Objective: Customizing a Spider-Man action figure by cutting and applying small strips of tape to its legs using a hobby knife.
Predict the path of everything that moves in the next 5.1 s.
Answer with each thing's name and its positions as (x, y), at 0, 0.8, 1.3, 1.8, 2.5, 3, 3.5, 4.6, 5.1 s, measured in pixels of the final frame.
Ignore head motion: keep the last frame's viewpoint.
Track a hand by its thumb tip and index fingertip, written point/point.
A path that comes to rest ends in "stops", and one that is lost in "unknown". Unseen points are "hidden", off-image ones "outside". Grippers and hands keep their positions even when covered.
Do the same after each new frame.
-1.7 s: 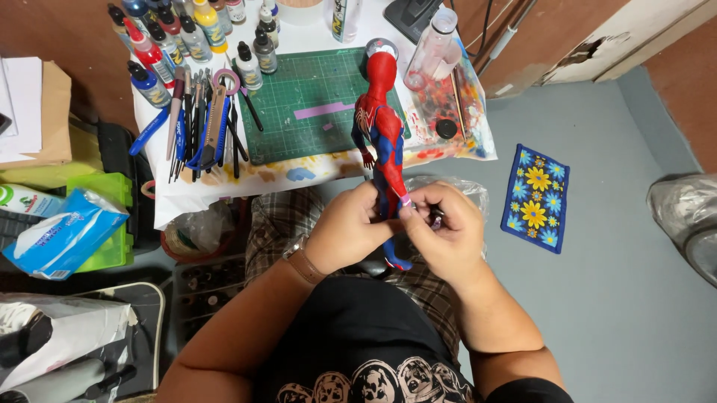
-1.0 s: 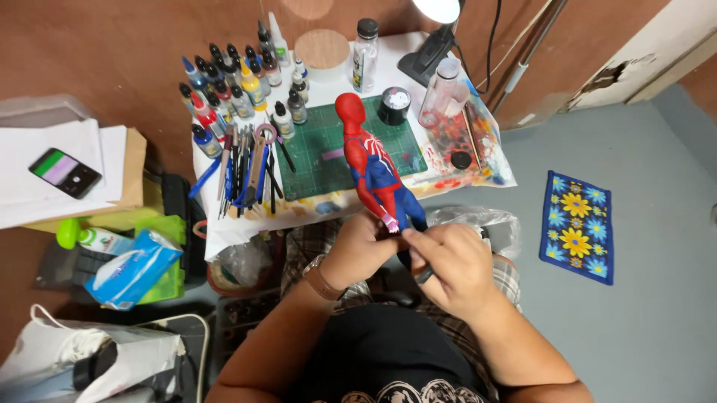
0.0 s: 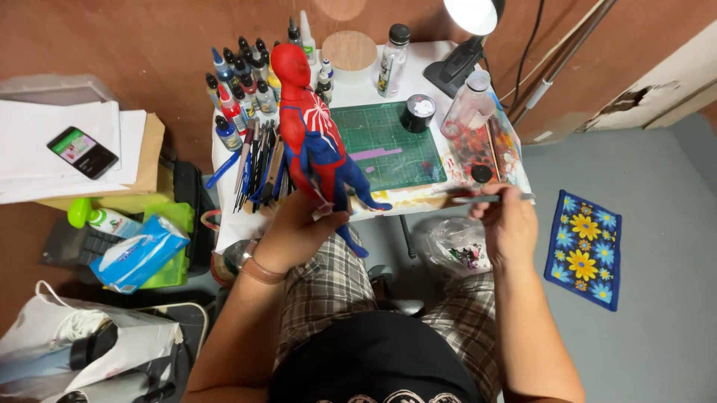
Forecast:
red and blue Spider-Man action figure: (322, 153) (311, 200) (320, 199) (322, 199) (323, 196) (325, 198) (322, 197) (329, 194) (328, 193)
slim dark hobby knife: (484, 198) (399, 141) (399, 145) (395, 144) (396, 144) (397, 144) (397, 145) (370, 173) (384, 172)
left hand: (346, 214)/(351, 214) (308, 237)/(302, 244) (315, 224)/(309, 229) (317, 228)/(309, 230) (316, 227)/(310, 230) (318, 230)/(312, 229) (318, 231)/(310, 232) (325, 233)/(312, 233) (326, 234)/(314, 233)
right hand: (517, 187)/(486, 192) (400, 137)/(400, 138) (400, 139)/(401, 141) (393, 136)/(395, 141) (395, 136)/(398, 141) (395, 137)/(397, 142) (400, 124)/(396, 131) (372, 170)/(378, 166) (384, 167)/(385, 165)

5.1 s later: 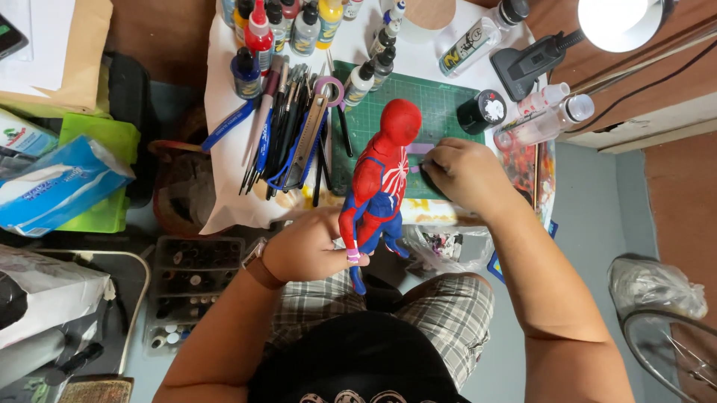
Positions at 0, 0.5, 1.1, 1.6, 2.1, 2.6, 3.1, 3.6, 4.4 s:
red and blue Spider-Man action figure: (380, 203) (383, 197) (380, 190) (377, 187) (398, 188) (455, 197) (464, 200) (468, 198) (411, 223)
slim dark hobby knife: (427, 174) (421, 172) (415, 169) (459, 159) (499, 228) (516, 309) (509, 303) (505, 297) (517, 317)
small purple tape piece: (414, 169) hidden hidden (438, 164) (468, 230) (478, 296) (480, 289) (478, 284) (469, 290)
left hand: (370, 256)/(352, 249) (371, 252)/(358, 247) (374, 253)/(358, 245) (370, 253)/(358, 245) (407, 259)/(410, 243) (476, 268)/(471, 268) (458, 274)/(468, 262) (456, 270)/(459, 259) (468, 215)/(485, 195)
right hand: (429, 168)/(431, 165) (420, 172)/(429, 169) (419, 168)/(427, 165) (444, 165)/(443, 167) (475, 236)/(471, 232) (481, 300)/(487, 303) (489, 290)/(488, 299) (486, 284)/(486, 296) (486, 303)/(487, 313)

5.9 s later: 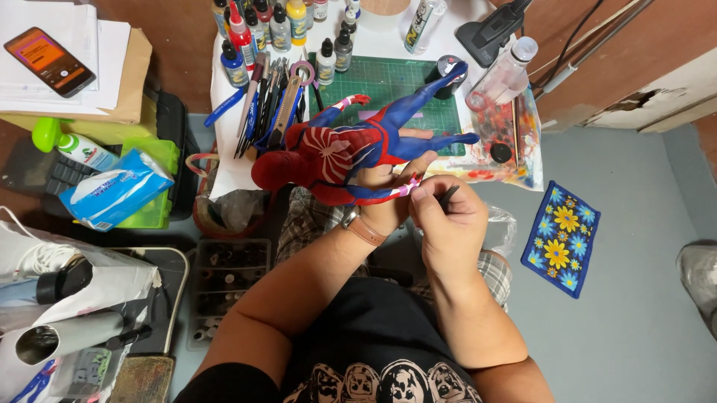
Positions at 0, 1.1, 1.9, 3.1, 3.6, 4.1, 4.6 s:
red and blue Spider-Man action figure: (367, 144) (369, 144) (372, 143) (381, 129) (379, 127) (386, 122) (388, 124)
slim dark hobby knife: (447, 196) (447, 194) (447, 195) (457, 187) stops
small purple tape piece: (410, 186) (409, 186) (411, 186) (417, 177) (417, 175) (425, 170) (425, 168)
left hand: (409, 117)/(436, 87) (443, 144)/(439, 88) (442, 151)/(442, 92) (423, 123)/(455, 109) (442, 160)/(434, 148) (435, 162)/(432, 151) (434, 163)/(437, 154)
right hand: (419, 191)/(420, 204) (417, 190)/(420, 200) (418, 190)/(420, 202) (432, 185)/(427, 195) (433, 180)/(430, 183) (433, 173)/(446, 165) (429, 172)/(442, 166)

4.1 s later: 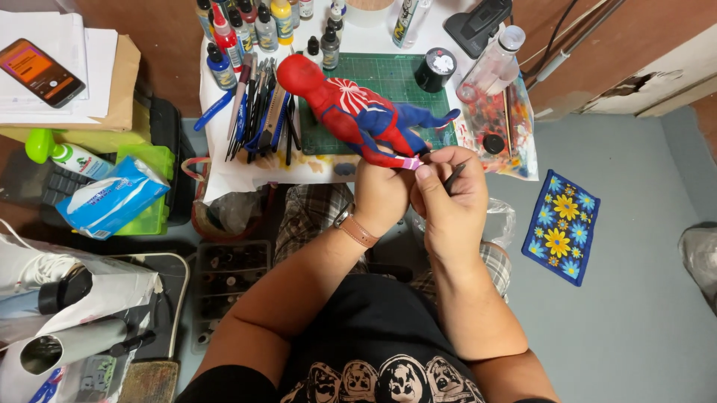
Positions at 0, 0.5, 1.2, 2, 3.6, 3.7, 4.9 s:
red and blue Spider-Man action figure: (375, 118) (376, 119) (375, 120) (383, 91) (428, 110) (424, 106) (412, 92)
slim dark hobby knife: (454, 176) (449, 179) (445, 177) (460, 225) (432, 246) hidden hidden
small purple tape piece: (416, 163) (416, 162) (406, 169) (413, 148) (412, 161) (413, 166) (381, 147)
left hand: (426, 155)/(424, 145) (425, 156)/(428, 147) (443, 146)/(440, 138) (433, 166)/(425, 150) (437, 192)/(433, 176) (437, 193)/(422, 175) (417, 172)/(422, 148)
right hand: (424, 167)/(437, 157) (420, 165)/(432, 159) (421, 166)/(430, 158) (455, 195)/(439, 188) (438, 222)/(421, 206) (482, 216)/(466, 197) unknown

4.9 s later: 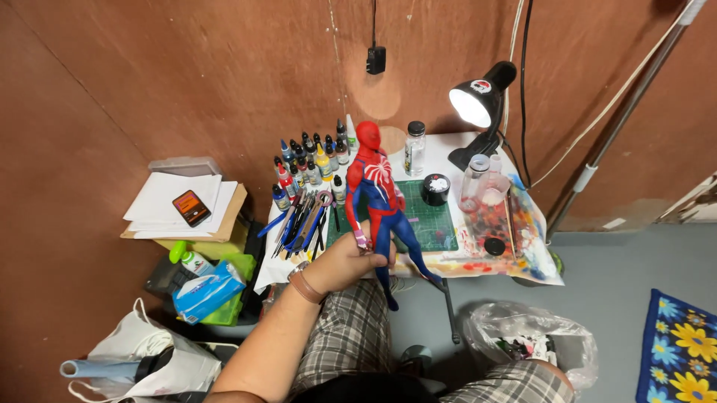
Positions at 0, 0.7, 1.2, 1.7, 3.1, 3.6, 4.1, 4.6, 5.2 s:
red and blue Spider-Man action figure: (382, 204) (380, 227) (333, 221) (345, 213) stops
slim dark hobby knife: hidden hidden hidden (410, 222) (411, 217) (395, 235) (398, 231) (400, 226) hidden
small purple tape piece: (362, 242) (343, 260) (306, 257) (321, 244) stops
left hand: (391, 261)/(396, 243) (380, 290)/(397, 277) (341, 270)/(351, 243) (344, 257)/(349, 241) (340, 255)/(349, 243) stops

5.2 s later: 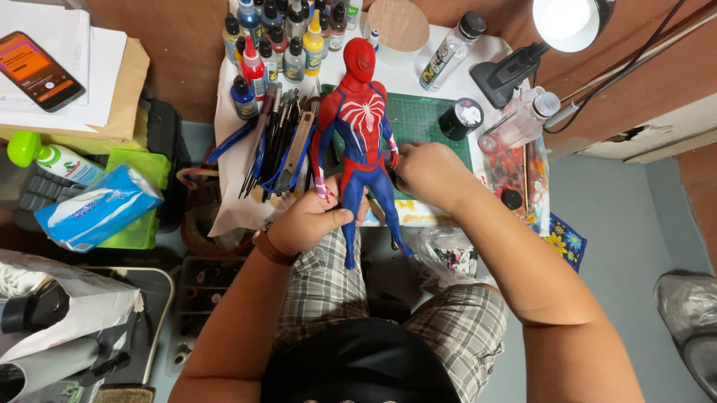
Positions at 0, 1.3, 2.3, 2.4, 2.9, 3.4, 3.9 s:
red and blue Spider-Man action figure: (362, 151) (415, 190) (429, 203) (429, 201) stops
small purple tape piece: (324, 191) (373, 235) hidden hidden hidden hidden hidden
left hand: (356, 210)/(362, 196) (413, 242)/(419, 214) (423, 241)/(434, 228) (420, 238)/(430, 227) (413, 236)/(422, 224) stops
right hand: (399, 177)/(407, 171) (411, 254)/(412, 256) stops

